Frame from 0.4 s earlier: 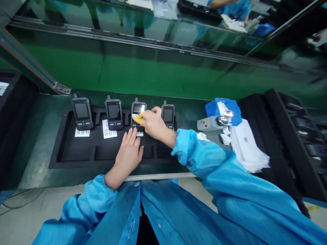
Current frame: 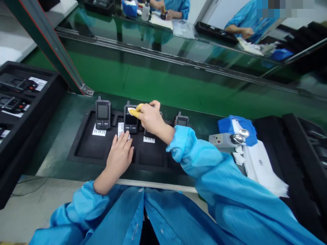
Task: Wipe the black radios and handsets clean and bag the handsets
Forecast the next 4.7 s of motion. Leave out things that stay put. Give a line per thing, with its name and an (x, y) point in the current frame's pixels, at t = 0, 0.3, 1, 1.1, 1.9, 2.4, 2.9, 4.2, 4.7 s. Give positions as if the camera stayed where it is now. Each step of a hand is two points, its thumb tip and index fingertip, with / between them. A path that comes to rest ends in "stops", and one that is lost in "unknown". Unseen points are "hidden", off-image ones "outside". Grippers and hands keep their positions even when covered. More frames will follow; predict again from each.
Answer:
small white wipe: (131, 110) (127, 128) (133, 111) (134, 124) (107, 113) (100, 121) (106, 119) (157, 118) (148, 126)
left hand: (132, 146)/(133, 140) (134, 147)/(133, 136) (133, 147)/(133, 138) (133, 147)/(133, 138) (108, 141)/(111, 140) (108, 142)/(111, 139) (98, 144)/(102, 143) (114, 129)/(112, 117) (150, 149)/(151, 142)
right hand: (139, 114)/(133, 115) (130, 127)/(127, 127) (139, 117)/(132, 117) (139, 127)/(132, 126) (110, 119)/(109, 121) (101, 123)/(105, 126) (109, 121)/(107, 123) (166, 125)/(158, 125) (154, 129)/(151, 131)

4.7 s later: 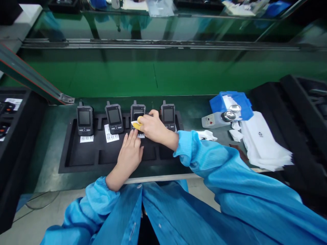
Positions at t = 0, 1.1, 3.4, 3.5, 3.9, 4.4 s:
small white wipe: (134, 123) (129, 122) (196, 122) stops
white translucent bag: hidden hidden (262, 124) (265, 123) (266, 116) (149, 145)
right hand: (139, 125)/(138, 128) (134, 124)/(134, 127) (284, 129)/(288, 129) (283, 129)/(287, 129) (288, 120)/(281, 121) (173, 114)/(169, 111)

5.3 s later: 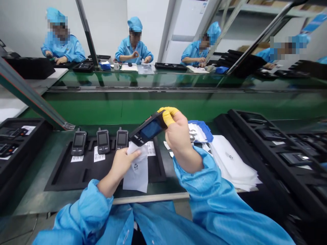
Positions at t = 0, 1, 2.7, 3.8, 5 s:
black handset: (149, 129) (154, 137) hidden hidden hidden
white translucent bag: (136, 167) (135, 168) (149, 153) stops
white translucent bag: hidden hidden hidden (110, 167) (115, 172)
left hand: (141, 152)/(136, 154) (143, 154)/(139, 156) (150, 132)/(146, 127) (105, 153)/(106, 158) (119, 154)/(118, 155)
right hand: (163, 109)/(162, 110) (159, 120)/(159, 120) unknown

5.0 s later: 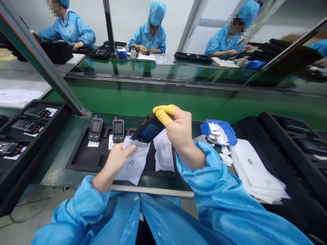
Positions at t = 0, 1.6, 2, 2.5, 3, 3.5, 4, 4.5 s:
black handset: (119, 131) (119, 131) (119, 131) (119, 131) (119, 131) (119, 129) (117, 119) (126, 129)
white translucent bag: (132, 162) hidden (138, 143) stops
white translucent bag: hidden (249, 153) (245, 153) (244, 139) (122, 155) (107, 157) (112, 156) (125, 156)
right hand: (155, 110)/(153, 111) (262, 155)/(266, 156) (253, 158)/(260, 160) (251, 137)/(248, 137) (132, 136)/(134, 137) (113, 117)/(115, 118) (120, 96)/(121, 96) (123, 110)/(121, 110)

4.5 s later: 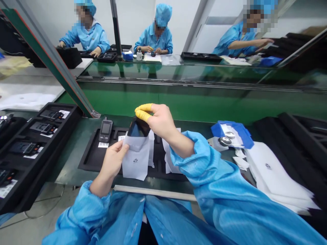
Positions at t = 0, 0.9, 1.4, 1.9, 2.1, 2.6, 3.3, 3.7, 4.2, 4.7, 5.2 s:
black handset: (106, 131) (106, 131) (106, 131) (106, 131) (106, 131) (106, 131) (107, 130) (102, 114) (107, 130) (118, 139) (121, 130)
white translucent bag: (136, 158) (125, 143) (128, 136) stops
white translucent bag: hidden hidden (268, 159) (274, 145) (204, 135) (120, 148) (103, 161) (99, 161) (104, 162) (117, 159) (116, 154)
left hand: (130, 144)/(132, 142) (123, 121)/(124, 128) unknown
right hand: (136, 113)/(133, 112) (275, 124)/(275, 119) (280, 163)/(286, 166) (291, 144)/(282, 143) (207, 138)/(205, 142) (125, 156)/(124, 156) (102, 118)/(106, 117) (105, 97)/(104, 97) (108, 106)/(106, 107) (113, 121)/(110, 122) (124, 106)/(121, 108)

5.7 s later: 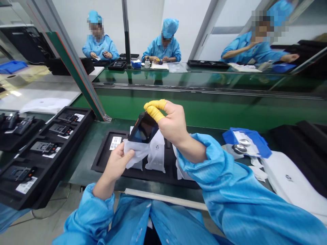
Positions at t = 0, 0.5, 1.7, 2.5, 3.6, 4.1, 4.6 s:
white translucent bag: (180, 167) (180, 167) (180, 167) (200, 138) (197, 93) stops
white translucent bag: (156, 152) (156, 152) (156, 152) (168, 133) (182, 92) stops
white translucent bag: (136, 151) (136, 151) (136, 151) (150, 130) (178, 93) stops
white translucent bag: hidden hidden (120, 147) (164, 124) (232, 102) stops
black foam tray: (145, 162) (145, 162) (145, 162) (157, 140) (198, 97) stops
left hand: (136, 150)/(135, 145) (138, 144)/(131, 141) (110, 122)/(107, 122) (145, 155)/(146, 152) (180, 117)/(177, 118) unknown
right hand: (147, 107)/(142, 108) (143, 115)/(138, 117) (193, 134)/(190, 131) (225, 174)/(220, 167) (202, 189)/(201, 181) outside outside

